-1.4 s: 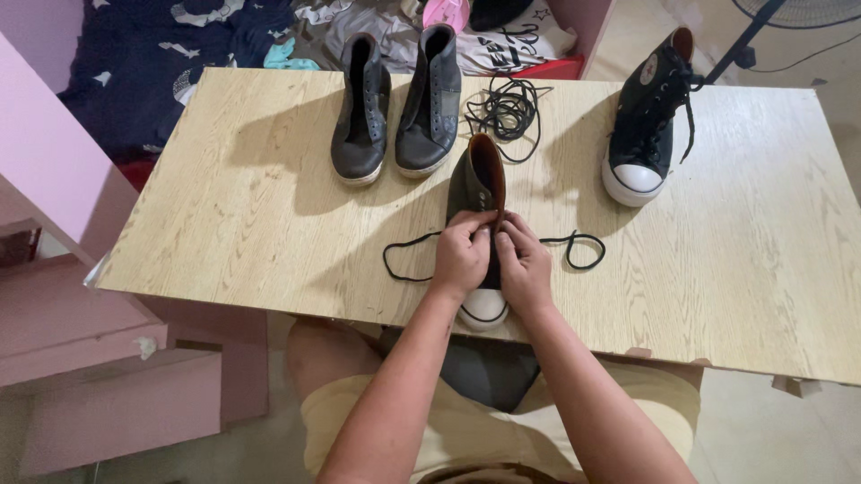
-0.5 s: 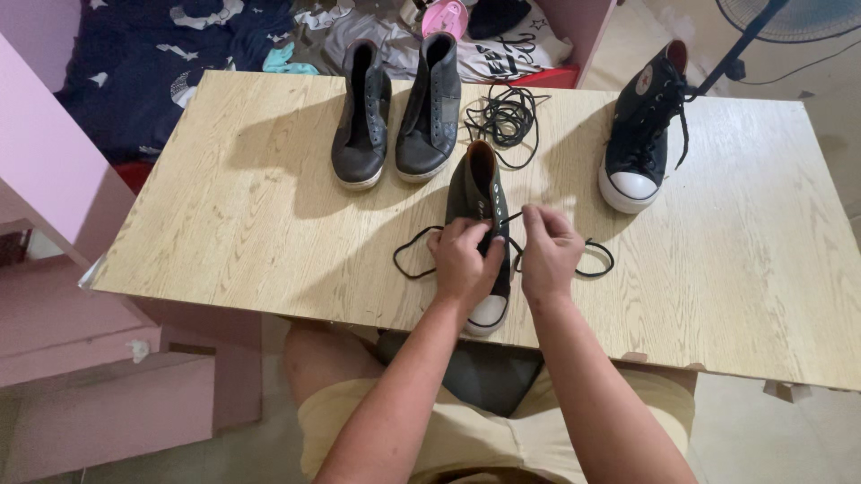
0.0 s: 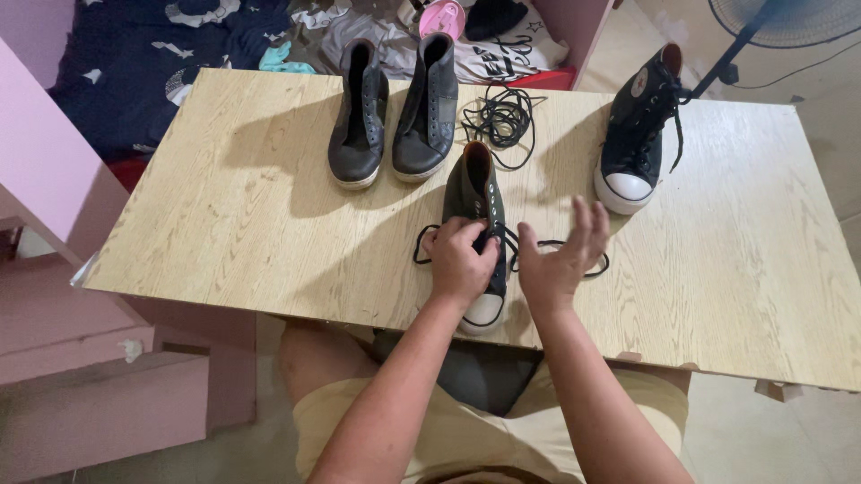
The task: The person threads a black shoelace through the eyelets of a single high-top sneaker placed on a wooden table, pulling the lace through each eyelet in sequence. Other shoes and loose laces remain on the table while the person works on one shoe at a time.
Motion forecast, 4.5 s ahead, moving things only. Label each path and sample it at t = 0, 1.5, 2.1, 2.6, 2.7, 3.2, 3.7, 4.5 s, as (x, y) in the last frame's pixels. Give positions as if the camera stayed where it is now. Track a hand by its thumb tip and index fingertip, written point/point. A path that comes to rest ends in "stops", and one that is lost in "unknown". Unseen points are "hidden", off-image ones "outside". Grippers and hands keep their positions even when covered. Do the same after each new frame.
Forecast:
black shoelace: (503, 239) (522, 235) (508, 235) (515, 235) (513, 241) (516, 243) (481, 234) (473, 248)
left hand: (496, 240)/(488, 227) (493, 239)/(489, 223) (493, 240)/(488, 222) (492, 238)/(483, 218) (489, 237)/(479, 215) (499, 254)/(503, 241) (415, 210)/(409, 214) (413, 238)/(399, 237)
right hand: (525, 226)/(576, 201) (587, 223)/(593, 219) (514, 231)/(514, 230) (513, 242)/(523, 232) (504, 251)/(512, 244) (504, 257)/(509, 261) (501, 258)/(510, 265) (507, 253)/(510, 260)

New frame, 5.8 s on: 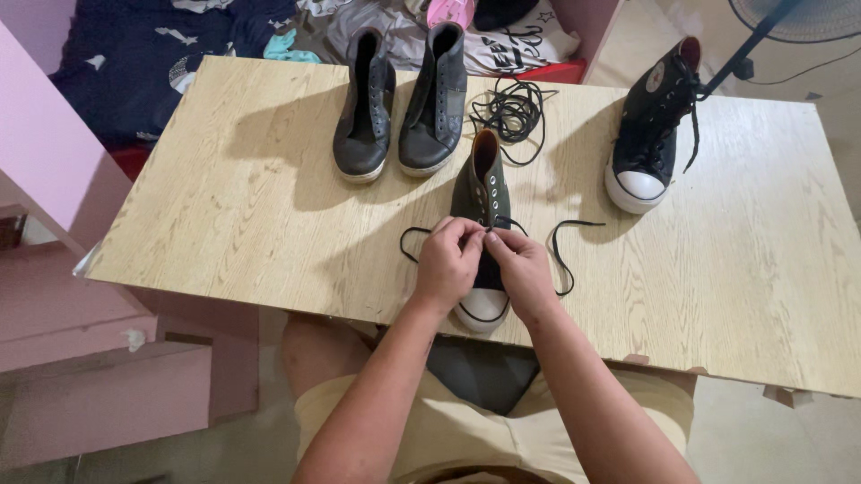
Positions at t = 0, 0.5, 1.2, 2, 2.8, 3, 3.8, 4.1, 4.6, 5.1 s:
black shoelace: (487, 234) (487, 233) (480, 230) (474, 236) stops
left hand: (481, 229)/(481, 230) (474, 217)/(466, 205) (473, 216)/(472, 214) (459, 220)/(461, 213) (448, 209)/(458, 209) (449, 208)/(459, 207) (465, 216)/(465, 210) (465, 222)/(464, 204) (464, 222)/(465, 215) (465, 223)/(466, 218)
right hand: (491, 236)/(482, 233) (490, 235)/(483, 238) (482, 224)/(485, 220) (480, 227)/(481, 225) stops

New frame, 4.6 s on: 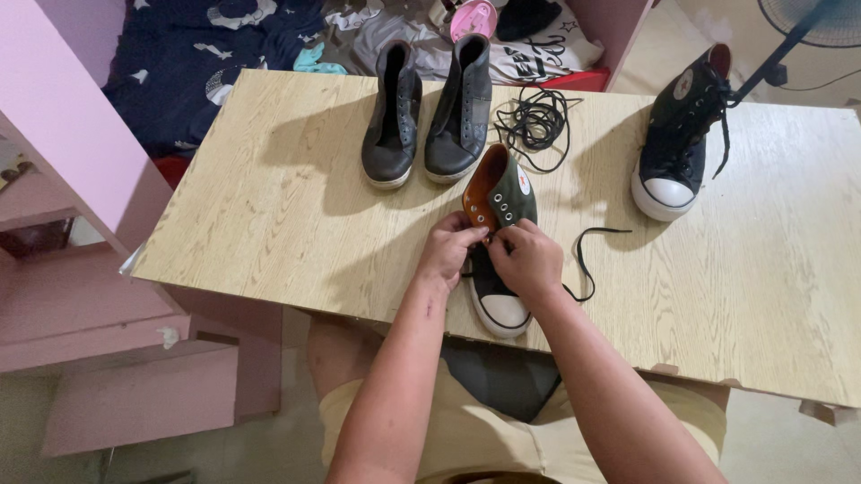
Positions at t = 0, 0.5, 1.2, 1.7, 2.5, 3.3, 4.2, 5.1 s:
black shoelace: (487, 245) (488, 244) (489, 244) (491, 245) (501, 247) (503, 235) (480, 236) (519, 243)
left hand: (483, 228)/(484, 221) (484, 229)/(485, 224) (482, 233)/(485, 228) (461, 229)/(464, 226) (478, 223)/(476, 218) (446, 219)/(449, 227) (372, 244)/(370, 238) (497, 221)/(499, 212)
right hand: (493, 239)/(497, 238) (494, 236)/(496, 235) (495, 234)/(498, 233) (518, 225)/(506, 232) (524, 233)/(534, 222) (552, 232)/(544, 237) (501, 241)/(549, 202) (527, 236)/(531, 229)

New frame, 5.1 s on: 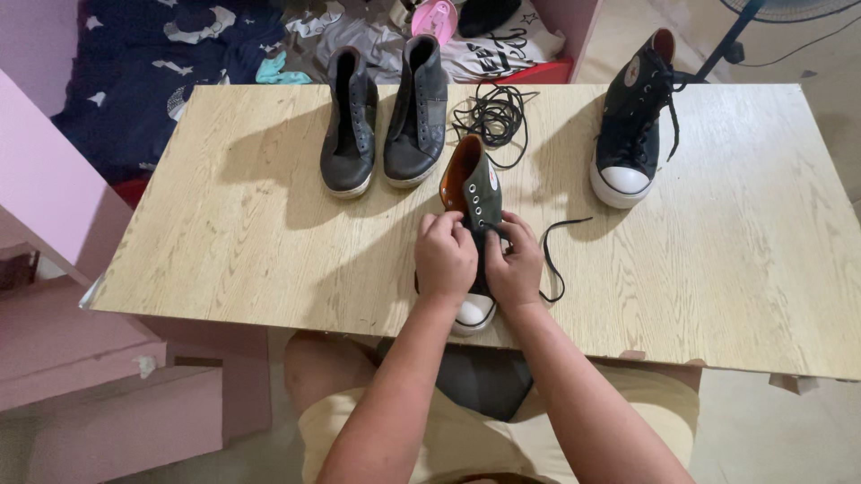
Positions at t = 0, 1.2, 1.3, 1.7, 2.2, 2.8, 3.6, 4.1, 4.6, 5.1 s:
black shoelace: (482, 242) (487, 236) (490, 236) (485, 229) (517, 222) (485, 230) (506, 234) (500, 230) (490, 238) (495, 247)
left hand: (458, 222)/(460, 213) (482, 222)/(477, 199) (479, 220)/(477, 200) (478, 219)/(474, 202) (486, 243)/(466, 204) (483, 257)/(463, 210) (485, 259)/(454, 208) (484, 259)/(454, 209) (481, 256)/(451, 205) (501, 263)/(484, 246)
right hand: (492, 234)/(495, 226) (497, 227)/(497, 219) (505, 228)/(504, 219) (488, 210)/(492, 205) (613, 180)/(617, 186) (491, 220)/(492, 215) (552, 213)/(579, 193) (518, 211)/(521, 213) (500, 238)/(522, 220) (499, 236)/(493, 251)

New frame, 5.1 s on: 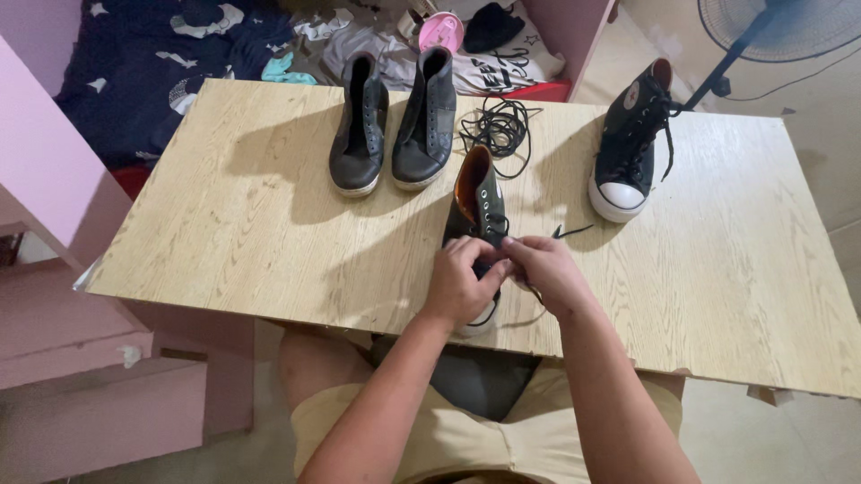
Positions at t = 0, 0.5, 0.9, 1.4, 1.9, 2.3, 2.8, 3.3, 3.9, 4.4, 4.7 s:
black shoelace: (503, 250) (503, 244) (491, 237) (476, 244) (470, 243) (475, 238) (469, 231) (471, 233) (469, 237) stops
left hand: (508, 266)/(492, 250) (501, 271)/(505, 265) (421, 228)/(425, 236) (449, 251)/(458, 237) (452, 240)/(458, 239) (459, 220)/(455, 214) (472, 221)/(472, 217) (468, 227)/(474, 222) (460, 224)/(459, 223) (451, 222)/(455, 223) (450, 223)/(452, 225)
right hand: (506, 241)/(499, 255) (539, 198)/(513, 193) (552, 223)/(540, 221) (453, 258)/(454, 224) (465, 258)/(466, 248) (479, 235)/(472, 238) (471, 214)/(469, 203) (478, 223)/(474, 214) (480, 237)/(475, 221) (479, 235)/(478, 235) (475, 240)/(479, 242)

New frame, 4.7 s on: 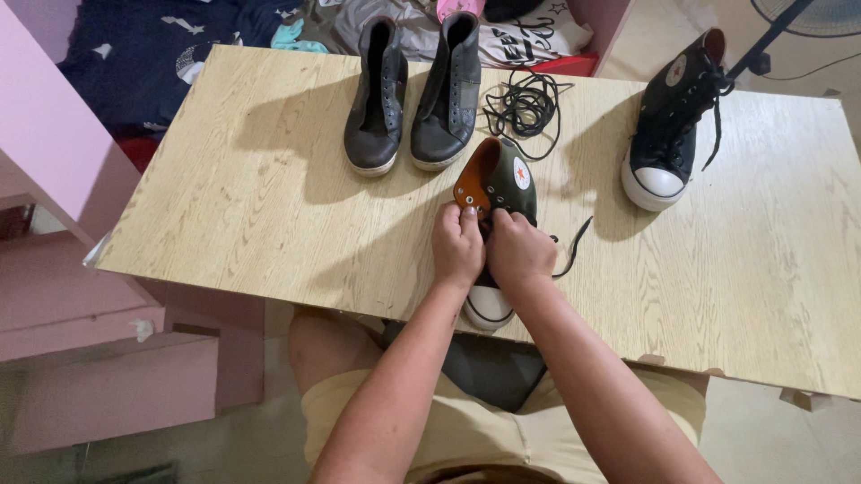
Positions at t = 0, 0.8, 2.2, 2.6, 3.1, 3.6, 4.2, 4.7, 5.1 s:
left hand: (469, 209)/(471, 210) (485, 208)/(475, 205) (473, 209)/(483, 204) (478, 216)/(482, 210) (487, 210)/(483, 208) (477, 206)/(475, 207) stops
right hand: (495, 227)/(499, 230) (492, 229)/(492, 218) (499, 214)/(499, 210) (487, 226)/(493, 225) stops

